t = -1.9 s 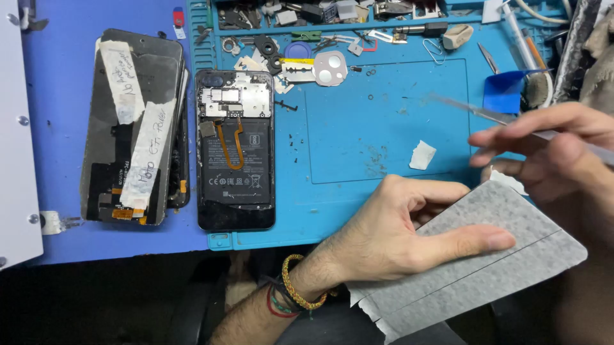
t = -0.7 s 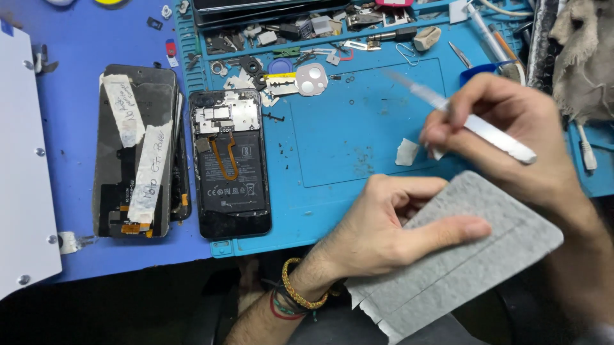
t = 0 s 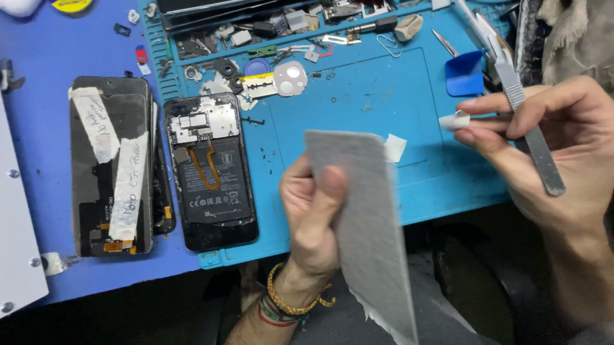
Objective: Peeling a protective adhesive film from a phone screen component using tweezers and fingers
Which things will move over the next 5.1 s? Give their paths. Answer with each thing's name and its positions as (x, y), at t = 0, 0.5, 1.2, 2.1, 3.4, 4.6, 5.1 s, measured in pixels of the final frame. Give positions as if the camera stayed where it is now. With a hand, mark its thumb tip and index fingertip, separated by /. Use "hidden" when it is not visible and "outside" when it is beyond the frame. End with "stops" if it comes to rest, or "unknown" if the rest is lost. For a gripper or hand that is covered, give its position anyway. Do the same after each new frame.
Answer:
phone screen panel covered in masking tape: (366, 235) (368, 231) (375, 227) (384, 218) (380, 205) (386, 218) (389, 219)
metal scalpel: (515, 98) (429, 143) (431, 128) (415, 109) (543, 106) (460, 110) (473, 104)
left hand: (335, 177)/(351, 160) (336, 172)/(357, 158) (351, 171)/(362, 158) (361, 167)/(361, 170) (382, 155)/(365, 126) (395, 184)/(392, 115) (399, 182)/(389, 116)
right hand: (460, 132)/(518, 123) (395, 166)/(423, 155) (407, 163)/(434, 150) (403, 149)/(420, 142) (588, 71)/(570, 69) (483, 85)/(456, 102) (505, 73)/(478, 87)

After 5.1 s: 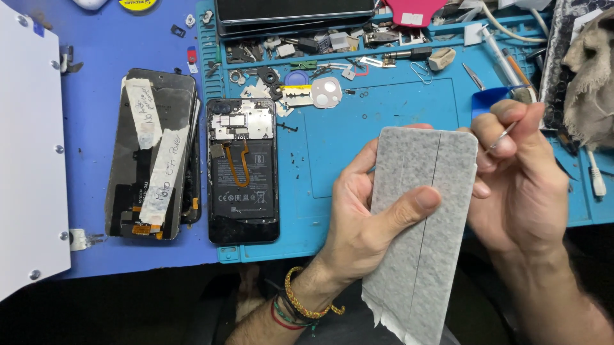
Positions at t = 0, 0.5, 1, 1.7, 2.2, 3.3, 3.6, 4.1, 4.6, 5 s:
metal scalpel: (505, 133) (566, 135) (538, 117) (543, 154) (519, 157) (504, 162) (501, 175) (507, 160) (508, 158) (514, 171)
left hand: (436, 195)/(424, 136) (436, 197)/(419, 137) (439, 190)/(412, 149) (444, 186)/(424, 157) (445, 185)/(434, 156) (445, 191)/(436, 166) (442, 192)/(432, 164) (446, 188)/(433, 160) (449, 187)/(436, 159) (446, 183)/(433, 155)
right hand: (538, 109)/(513, 118) (603, 122)/(584, 121) (577, 162)/(557, 109) (573, 167)/(498, 147) (522, 158)/(506, 131) (506, 158)/(518, 155) (497, 172)/(506, 171) (509, 157)/(519, 157) (509, 153)/(528, 155) (514, 167)/(529, 168)

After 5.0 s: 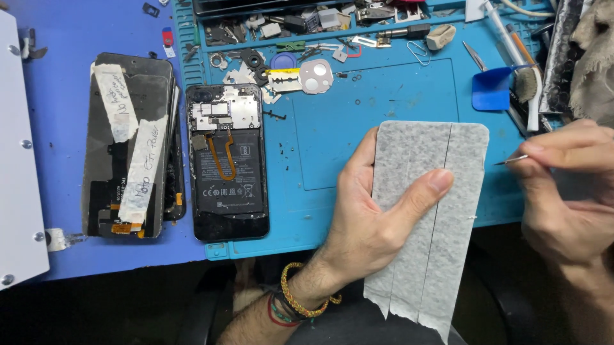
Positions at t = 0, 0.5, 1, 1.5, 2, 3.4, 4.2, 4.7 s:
metal scalpel: (516, 159) (514, 163) (538, 152) (517, 154) (496, 164) (502, 179) (486, 198) (511, 187)
left hand: (446, 175)/(432, 144) (448, 177)/(434, 148) (447, 179)/(434, 151) (445, 176)/(433, 147) (444, 177)/(433, 145) (439, 177)/(432, 145) (429, 174)/(423, 144) (430, 171)/(422, 139)
right hand: (516, 154)/(532, 155) (519, 156)/(533, 165) (538, 146)/(540, 147) (520, 149)/(535, 150) (496, 153)/(500, 163) (502, 167)/(515, 172) (485, 187)/(500, 193) (517, 181)/(525, 180)

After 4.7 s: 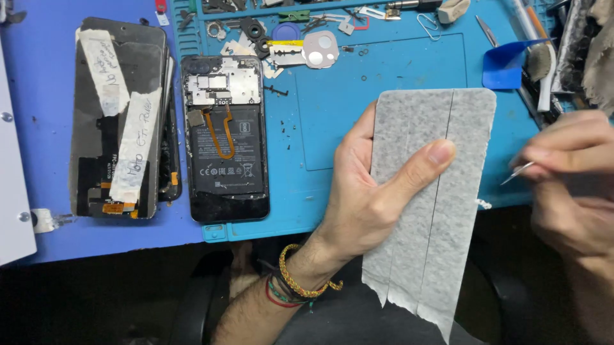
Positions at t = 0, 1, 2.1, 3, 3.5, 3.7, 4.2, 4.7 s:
phone screen panel covered in masking tape: (425, 201) (423, 202) (421, 207) (418, 207) (421, 211) (416, 209) (417, 210) (418, 218)
metal scalpel: (521, 170) (486, 185) (526, 186) (475, 217) (521, 213) (476, 230) (505, 223) (487, 249)
left hand: (447, 147)/(437, 115) (446, 148)/(439, 112) (446, 153)/(440, 118) (441, 154)/(437, 124) (442, 159)/(441, 122) (439, 160)/(435, 123) (440, 158)/(438, 124) (450, 154)/(444, 125)
right hand: (528, 164)/(536, 162) (488, 170)/(498, 184) (525, 177)/(545, 183) (471, 211)/(491, 218) (524, 203)/(529, 205) (472, 221)/(490, 229) (509, 211)/(523, 222) (493, 243)/(500, 245)

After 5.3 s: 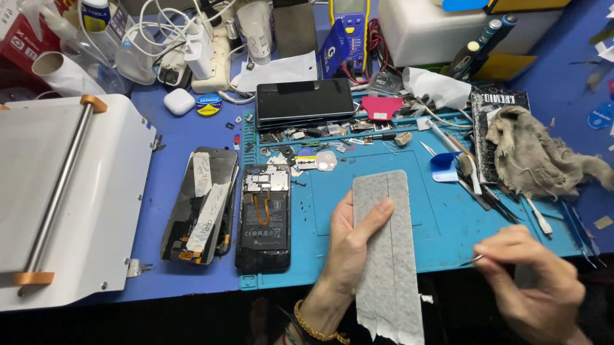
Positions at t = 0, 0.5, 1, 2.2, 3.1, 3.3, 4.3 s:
phone screen panel covered in masking tape: (387, 254) (399, 255) (409, 218) (386, 194) (383, 196) stops
metal scalpel: (474, 259) (453, 204) (466, 167) (480, 224) (463, 232) (438, 245) (441, 246)
left hand: (390, 202)/(392, 190) (402, 218)/(386, 195) (417, 220)/(413, 196) (390, 199)/(390, 179) (389, 199)/(389, 178) (387, 199)/(385, 180) (387, 200)/(385, 182)
right hand: (477, 259)/(482, 253) (419, 231)/(431, 206) (435, 189)/(440, 169) (485, 224)/(486, 223) (465, 228)/(470, 229) (439, 237)/(447, 239) (444, 238)/(454, 244)

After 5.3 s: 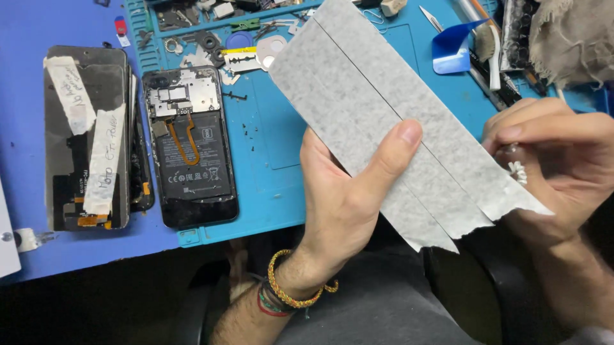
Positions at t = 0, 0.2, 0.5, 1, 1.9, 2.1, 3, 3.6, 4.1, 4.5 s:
phone screen panel covered in masking tape: (393, 125) (389, 122) (382, 118) (375, 123) (374, 121) (368, 121) (359, 123) (352, 125) (348, 120) (342, 118)
metal scalpel: (511, 150) (504, 159) (503, 172) (499, 179) (501, 177) (526, 148) (527, 178) (536, 165) (482, 191) (514, 171)
left hand: (412, 128)/(402, 122) (409, 126)/(399, 114) (399, 123)/(386, 104) (397, 127)/(384, 113) (396, 126)/(384, 112) (391, 129)/(376, 109) (391, 134)/(377, 119) (391, 141)/(371, 134) (386, 131)/(371, 134) (373, 126)/(362, 128)
right hand: (509, 144)/(521, 135) (504, 156)/(506, 144) (496, 159)/(505, 154) (494, 185)/(494, 160) (501, 209)/(494, 160) (527, 128)/(521, 140) (510, 187)/(520, 158) (546, 151)/(535, 142) (480, 179)/(481, 166) (523, 146)/(511, 154)

